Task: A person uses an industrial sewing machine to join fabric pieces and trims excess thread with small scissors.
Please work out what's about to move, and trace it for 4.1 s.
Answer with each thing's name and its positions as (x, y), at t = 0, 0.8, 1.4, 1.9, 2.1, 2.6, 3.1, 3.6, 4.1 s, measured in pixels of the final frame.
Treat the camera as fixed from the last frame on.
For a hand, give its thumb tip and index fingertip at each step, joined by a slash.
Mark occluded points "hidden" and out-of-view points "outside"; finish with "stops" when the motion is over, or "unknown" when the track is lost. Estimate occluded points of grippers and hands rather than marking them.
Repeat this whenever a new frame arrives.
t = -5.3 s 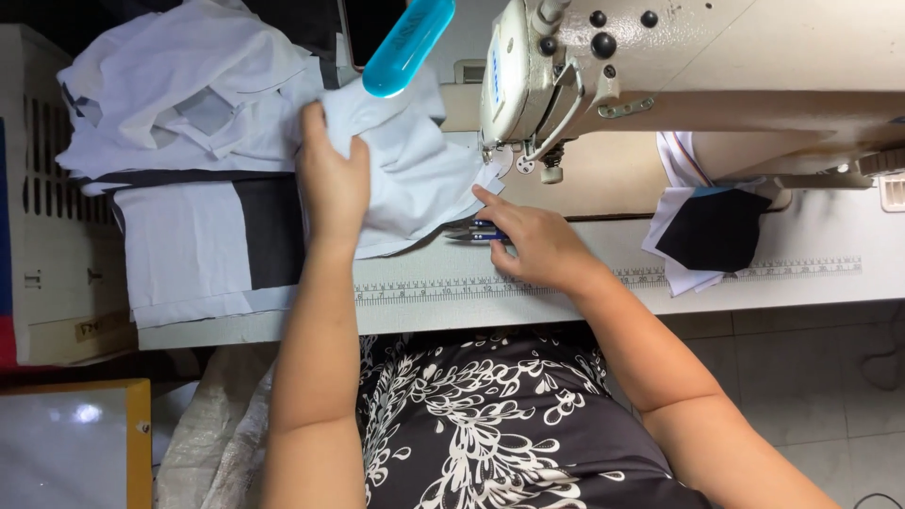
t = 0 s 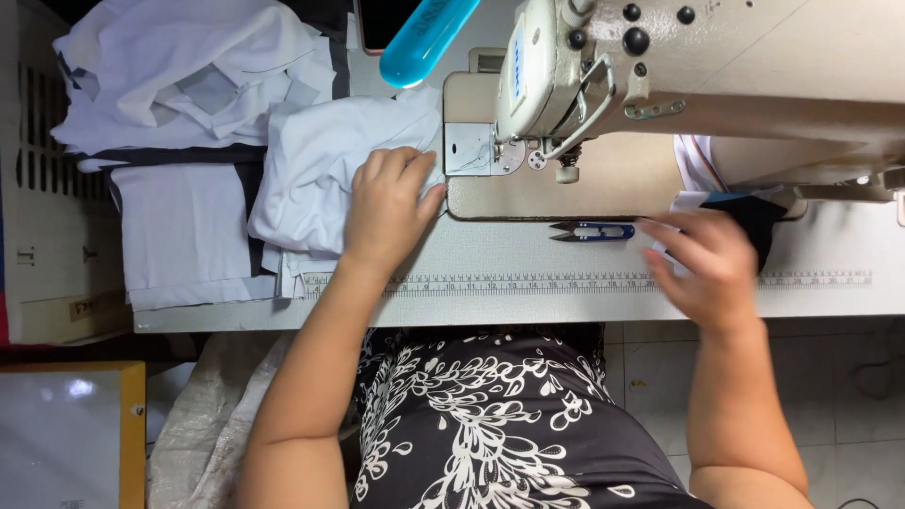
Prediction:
blue thread snips: (594, 230) (495, 227) (457, 220) (445, 206) (453, 211) (734, 245) (827, 251) (824, 265) (824, 265)
white fabric panel: (339, 173) (332, 174) (325, 172) (323, 170) (324, 172) (341, 169) (371, 185) (384, 199) (402, 203)
left hand: (439, 188)/(432, 158) (417, 193)/(420, 185) (417, 189)/(415, 190) (417, 189)/(415, 191) (417, 189)/(415, 192) (436, 195)/(434, 197) (509, 248)/(512, 230) (373, 299)/(363, 282) (413, 308)/(408, 306)
right hand: (663, 238)/(663, 231) (507, 244)/(494, 216) (469, 220)/(454, 233) (456, 208)/(446, 223) (463, 210)/(451, 225) (723, 253)/(740, 234) (817, 257)/(825, 271) (501, 253)/(514, 228) (539, 216)/(545, 206)

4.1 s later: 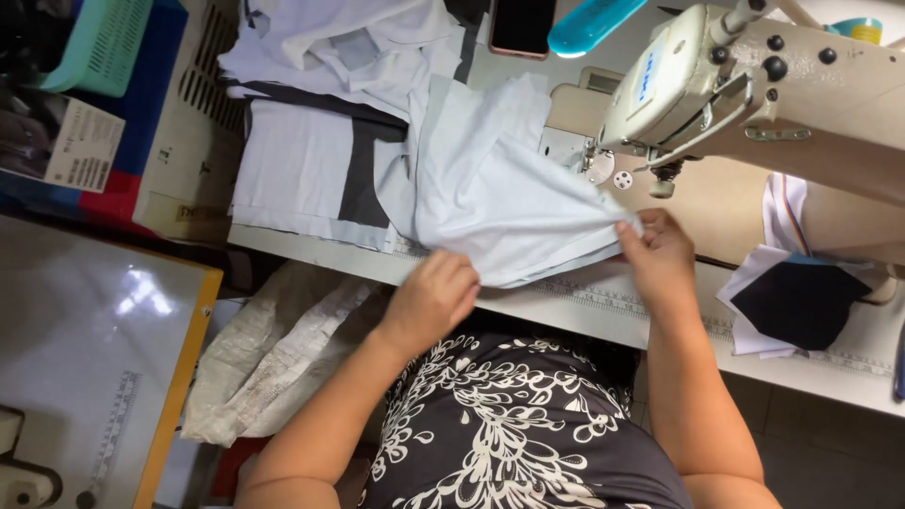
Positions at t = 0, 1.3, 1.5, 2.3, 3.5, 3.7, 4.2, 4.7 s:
white fabric panel: (492, 187) (564, 233) (582, 233) (580, 233) (582, 248) stops
left hand: (478, 284)/(474, 281) (521, 251)/(529, 228) (514, 261)/(523, 241) (519, 223)/(518, 184) (499, 171)/(507, 147) (495, 168)/(499, 166) (521, 172)/(527, 167) (519, 138)/(528, 134)
right hand: (617, 231)/(625, 224) (648, 278)/(661, 246) (684, 276)/(695, 244) (647, 264)/(647, 246) (714, 193)/(726, 182) (692, 192)/(707, 190) (721, 213)/(725, 213) (722, 200)/(729, 199)

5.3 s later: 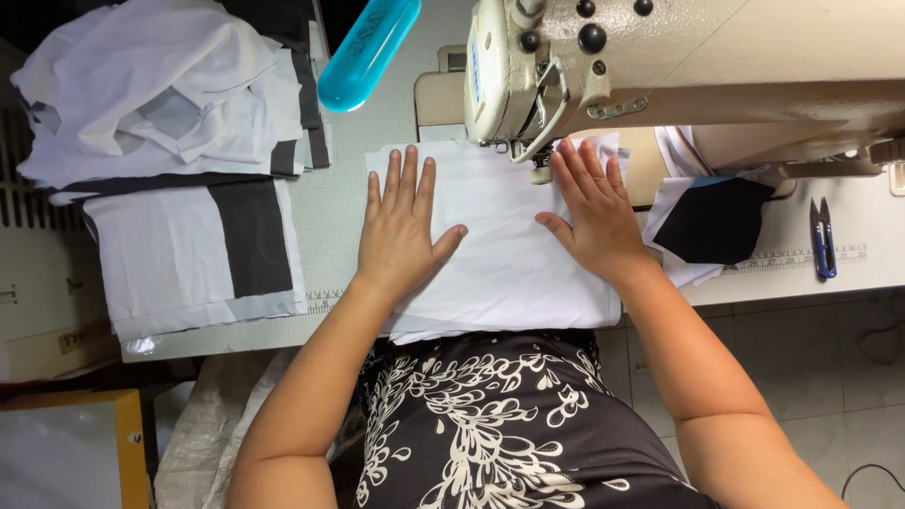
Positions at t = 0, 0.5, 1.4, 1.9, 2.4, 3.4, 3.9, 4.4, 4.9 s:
white fabric panel: (499, 238) (504, 240) (515, 234) (524, 232) (542, 221) (547, 222) (555, 219) (566, 215) (559, 219)
left hand: (466, 225)/(430, 163) (476, 246)/(445, 180) (471, 226)/(458, 178) (424, 188)/(420, 176) (464, 254)/(437, 226) (432, 176)/(434, 158) (410, 164)/(400, 152) (467, 243)/(458, 247) (463, 248)/(455, 250)
right hand: (535, 213)/(553, 159) (594, 200)/(621, 188) (605, 216)/(621, 186) (626, 233)/(640, 228) (606, 104)/(611, 88) (551, 154)/(565, 135) (617, 195)/(623, 164) (636, 227)/(650, 228) (619, 139)/(622, 138)

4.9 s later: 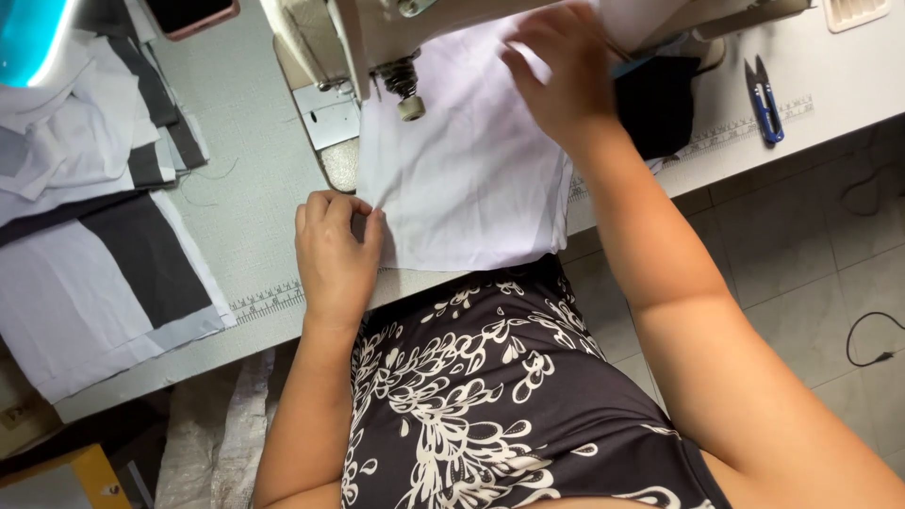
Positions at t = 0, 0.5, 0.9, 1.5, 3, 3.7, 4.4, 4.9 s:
white fabric panel: (467, 156) (457, 152) (453, 154) (471, 152) (469, 152) (481, 165) (458, 181) (463, 183)
left hand: (375, 215)/(366, 219) (370, 217)/(359, 219) (357, 222)/(341, 208) (454, 267)/(446, 250) (369, 220)/(336, 208) (421, 278)/(402, 258) (442, 303)/(418, 267) (382, 205)/(374, 184)
right hand: (508, 47)/(511, 45) (423, 1)/outside (445, 43)/(452, 28) (561, 262)/(570, 257) (550, 262)/(550, 272) (580, 243)/(586, 247) (361, 85)/(353, 58) (383, 103)/(381, 95)

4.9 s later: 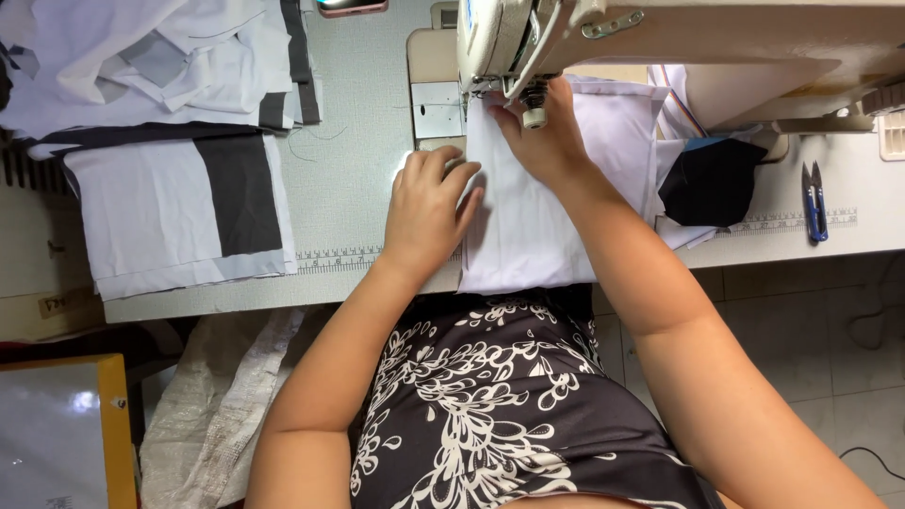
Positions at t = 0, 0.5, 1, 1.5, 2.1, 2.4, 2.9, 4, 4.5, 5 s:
left hand: (476, 190)/(475, 170) (456, 144)/(453, 116) (428, 134)/(401, 95) (449, 141)/(437, 104) (476, 160)/(474, 147) (471, 151)/(465, 145) (467, 145)/(459, 109) (469, 137)/(461, 86) (468, 139)/(459, 85) (467, 144)/(456, 93)
right hand: (498, 105)/(498, 97) (509, 121)/(518, 111) (506, 132)/(501, 104) (508, 134)/(513, 111) (490, 155)/(485, 112) (486, 163)/(477, 126) (489, 147)/(488, 102) (493, 127)/(501, 105) (490, 128)/(506, 109) (489, 132)/(496, 104)

